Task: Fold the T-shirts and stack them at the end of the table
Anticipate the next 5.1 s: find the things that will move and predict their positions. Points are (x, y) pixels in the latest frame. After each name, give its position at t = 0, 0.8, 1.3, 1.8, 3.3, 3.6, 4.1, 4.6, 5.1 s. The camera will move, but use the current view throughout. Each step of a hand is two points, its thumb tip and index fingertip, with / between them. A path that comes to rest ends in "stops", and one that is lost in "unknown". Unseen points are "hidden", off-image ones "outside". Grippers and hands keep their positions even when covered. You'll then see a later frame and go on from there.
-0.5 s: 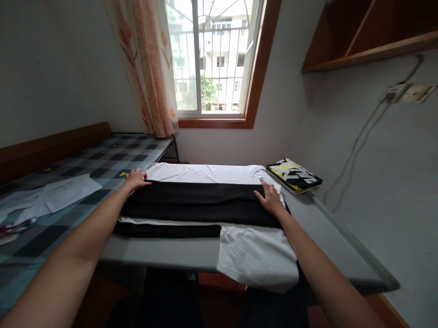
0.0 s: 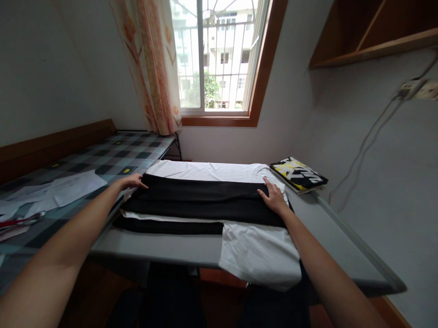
plain black T-shirt: (205, 200) (205, 199) (210, 200) (218, 201) (222, 201) stops
left hand: (152, 189)/(149, 184) (149, 190)/(150, 185) (163, 183)/(160, 176) (189, 194)/(189, 179) (204, 191)/(203, 188) (208, 197)/(207, 186) (207, 199)/(208, 189) (201, 197)/(199, 191) (199, 197)/(201, 199)
right hand: (259, 189)/(263, 178) (259, 190)/(262, 177) (259, 191)/(261, 179) (260, 192)/(260, 181) (258, 191)/(257, 185) (245, 198)/(243, 187) (257, 190)/(258, 187) (268, 192)/(273, 197) (269, 193)/(273, 197)

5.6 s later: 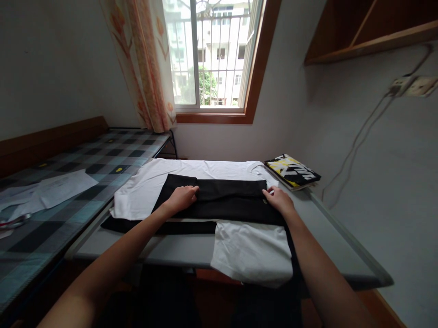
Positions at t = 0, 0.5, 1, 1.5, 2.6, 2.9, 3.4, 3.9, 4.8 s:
left hand: (193, 196)/(197, 193) (191, 188)/(190, 184) (192, 189)/(184, 179) (197, 191)/(190, 190) (198, 194)/(199, 189) (190, 188)/(189, 183) (181, 182)/(181, 179) (178, 184)/(169, 177) (190, 212)/(193, 189)
right hand: (263, 191)/(266, 194) (263, 190)/(266, 193) (263, 190)/(266, 193) (263, 191)/(266, 193) (267, 186)/(269, 187) (225, 186)/(223, 182) (190, 198)/(191, 188) (190, 198)/(191, 188) (223, 179)/(221, 177)

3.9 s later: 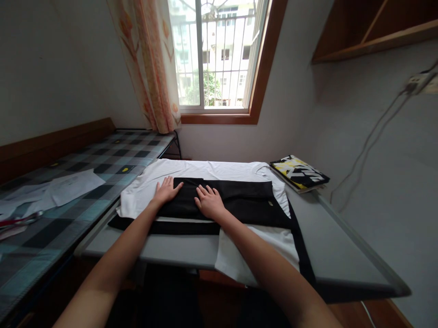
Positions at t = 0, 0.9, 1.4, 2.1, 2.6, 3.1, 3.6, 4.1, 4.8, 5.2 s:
plain black T-shirt: (224, 201) (220, 200) (221, 201) (222, 201) (221, 200) (221, 198) (207, 197) (221, 200) (214, 198) (206, 199)
left hand: (182, 184)/(174, 177) (194, 213)/(197, 190) (208, 198)/(206, 187) (207, 199)/(207, 190) (207, 199)/(207, 190) (207, 198)/(206, 190) (217, 211)/(222, 200) (241, 210)/(242, 192) (238, 206)/(238, 190) (226, 195)/(226, 186)
right hand: (195, 199)/(195, 189) (227, 180)/(226, 178) (267, 185)/(273, 191) (266, 188)/(270, 191) (267, 194)/(272, 196) (263, 184)/(264, 182) (231, 174)/(231, 171) (269, 195)/(272, 196) (251, 174)/(254, 176) (229, 175)/(231, 174)

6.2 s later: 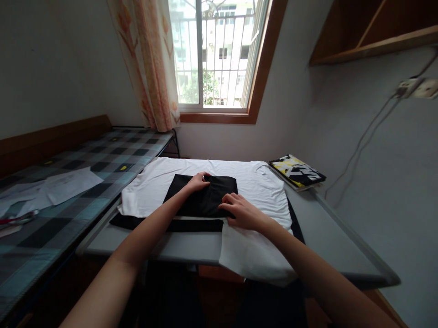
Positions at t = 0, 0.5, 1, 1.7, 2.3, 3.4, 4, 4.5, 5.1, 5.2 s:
plain black T-shirt: (203, 198) (202, 198) (202, 198) (202, 196) (202, 198) (203, 195) (203, 196) (251, 191) stops
left hand: (210, 184)/(211, 177) (211, 184)/(211, 177) (211, 183)/(212, 177) (224, 204)/(222, 190) (216, 192)/(215, 181) (210, 213)/(212, 208) (184, 179)/(184, 185) (188, 184)/(189, 191) (224, 204)/(226, 202) (237, 207)/(239, 204)
right hand: (229, 217)/(219, 210) (239, 213)/(227, 205) (237, 218)/(227, 213) (222, 190)/(221, 183) (221, 193)/(222, 184) (231, 190)/(237, 196) (232, 187)/(233, 189) (271, 180)/(274, 180) (272, 185)/(278, 184) (272, 185)/(278, 185)

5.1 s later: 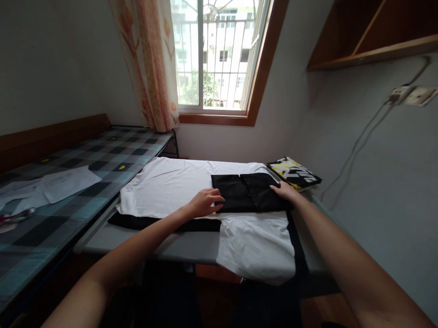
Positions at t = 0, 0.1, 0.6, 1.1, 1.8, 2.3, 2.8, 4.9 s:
left hand: (223, 205)/(225, 203) (235, 207)/(237, 204) (248, 209)/(248, 210) (242, 198)/(241, 189) (220, 177)/(218, 173) (218, 176)/(217, 176) (216, 173)/(216, 174) (234, 212)/(236, 191)
right hand: (270, 186)/(276, 186) (270, 186)/(276, 186) (270, 186)/(277, 187) (271, 186)/(277, 187) (251, 209)/(248, 206) (251, 208)/(251, 210) (253, 209)/(251, 209) (272, 187)/(277, 193)

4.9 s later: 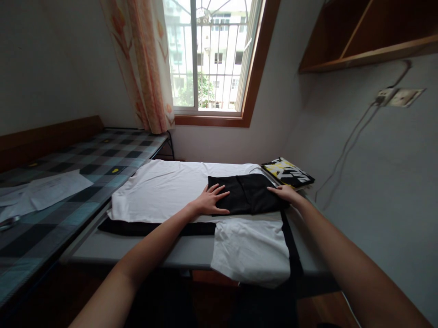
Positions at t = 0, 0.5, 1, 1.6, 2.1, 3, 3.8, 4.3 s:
plain black T-shirt: (247, 194) (247, 195) (247, 192) (237, 192) (226, 194) (226, 194) (227, 195) (237, 188)
left hand: (229, 214)/(231, 193) (240, 223)/(251, 210) (243, 229)/(252, 211) (226, 188)/(228, 190) (207, 183)/(208, 184) (209, 184)/(208, 176) (210, 184)/(211, 178) (214, 186)/(215, 182)
right hand: (267, 188)/(272, 193) (264, 189)/(269, 187) (267, 182)/(270, 184) (241, 175)/(245, 168) (201, 191)/(206, 186) (214, 204)/(216, 189) (233, 195)/(238, 199) (251, 184)/(254, 178)

